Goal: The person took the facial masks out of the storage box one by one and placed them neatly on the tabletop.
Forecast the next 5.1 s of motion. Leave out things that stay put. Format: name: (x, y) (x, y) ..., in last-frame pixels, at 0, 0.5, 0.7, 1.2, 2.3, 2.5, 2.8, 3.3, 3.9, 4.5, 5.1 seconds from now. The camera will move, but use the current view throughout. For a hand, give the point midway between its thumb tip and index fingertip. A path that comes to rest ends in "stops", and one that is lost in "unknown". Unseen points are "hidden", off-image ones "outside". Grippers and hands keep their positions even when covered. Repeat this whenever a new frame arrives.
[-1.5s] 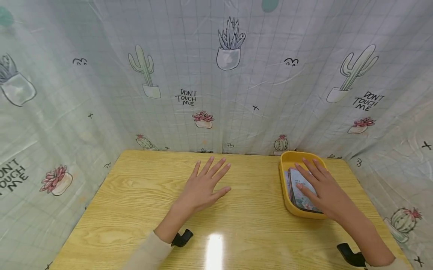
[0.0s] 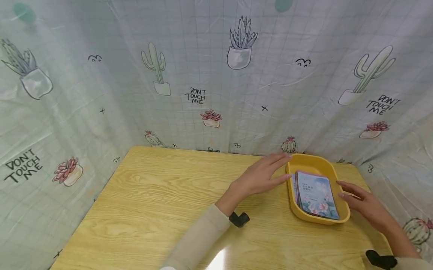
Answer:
blue floral facial mask packet: (317, 195) (317, 195) (317, 195) (317, 195) (316, 197) (318, 195) (321, 189) (322, 179) (322, 175) (299, 166) (257, 156)
left hand: (291, 167) (308, 173) (313, 175) (317, 176) (312, 182) (315, 179) (325, 171) (319, 163) (316, 169) (291, 158) (249, 151)

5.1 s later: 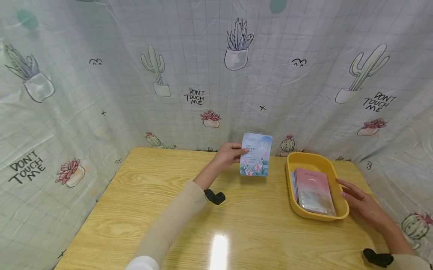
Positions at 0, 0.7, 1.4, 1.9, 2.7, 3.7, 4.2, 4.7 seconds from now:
blue floral facial mask packet: (256, 155) (232, 166) (205, 166) (201, 167) stops
left hand: (248, 150) (224, 159) (195, 162) (191, 164) (195, 156) (265, 157) (300, 161) (311, 159)

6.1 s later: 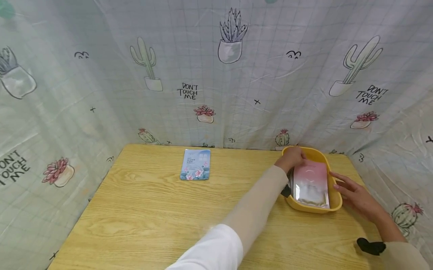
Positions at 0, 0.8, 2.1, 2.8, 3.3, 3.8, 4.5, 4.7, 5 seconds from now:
pink and silver facial mask packet: (311, 184) (314, 181) (293, 159) (255, 152) (243, 155) (233, 163) (232, 164) stops
left hand: (306, 163) (308, 170) (283, 151) (248, 144) (234, 148) (224, 155) (221, 158) stops

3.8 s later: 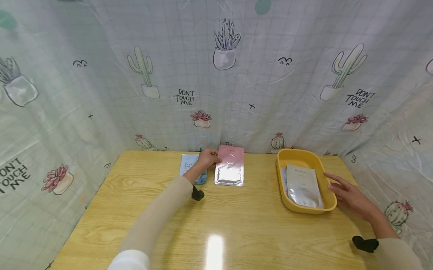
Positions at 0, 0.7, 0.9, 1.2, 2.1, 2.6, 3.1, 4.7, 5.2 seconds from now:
left hand: (221, 159) (218, 162) (218, 162) (218, 162) (234, 155) (272, 156) (295, 156) (300, 162) (304, 165)

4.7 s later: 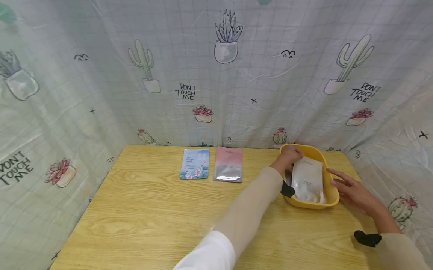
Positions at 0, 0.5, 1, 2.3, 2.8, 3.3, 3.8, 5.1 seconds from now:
cream and silver facial mask packet: (308, 180) (310, 178) (309, 177) (309, 165) (297, 159) (271, 152) (261, 154) (260, 166)
left hand: (303, 158) (306, 161) (303, 170) (301, 161) (287, 153) (260, 148) (252, 150) (247, 164)

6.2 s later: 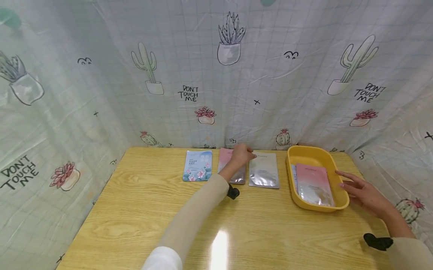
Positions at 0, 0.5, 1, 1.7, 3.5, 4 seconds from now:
left hand: (254, 154) (264, 155) (282, 154) (307, 158) (316, 171) unknown

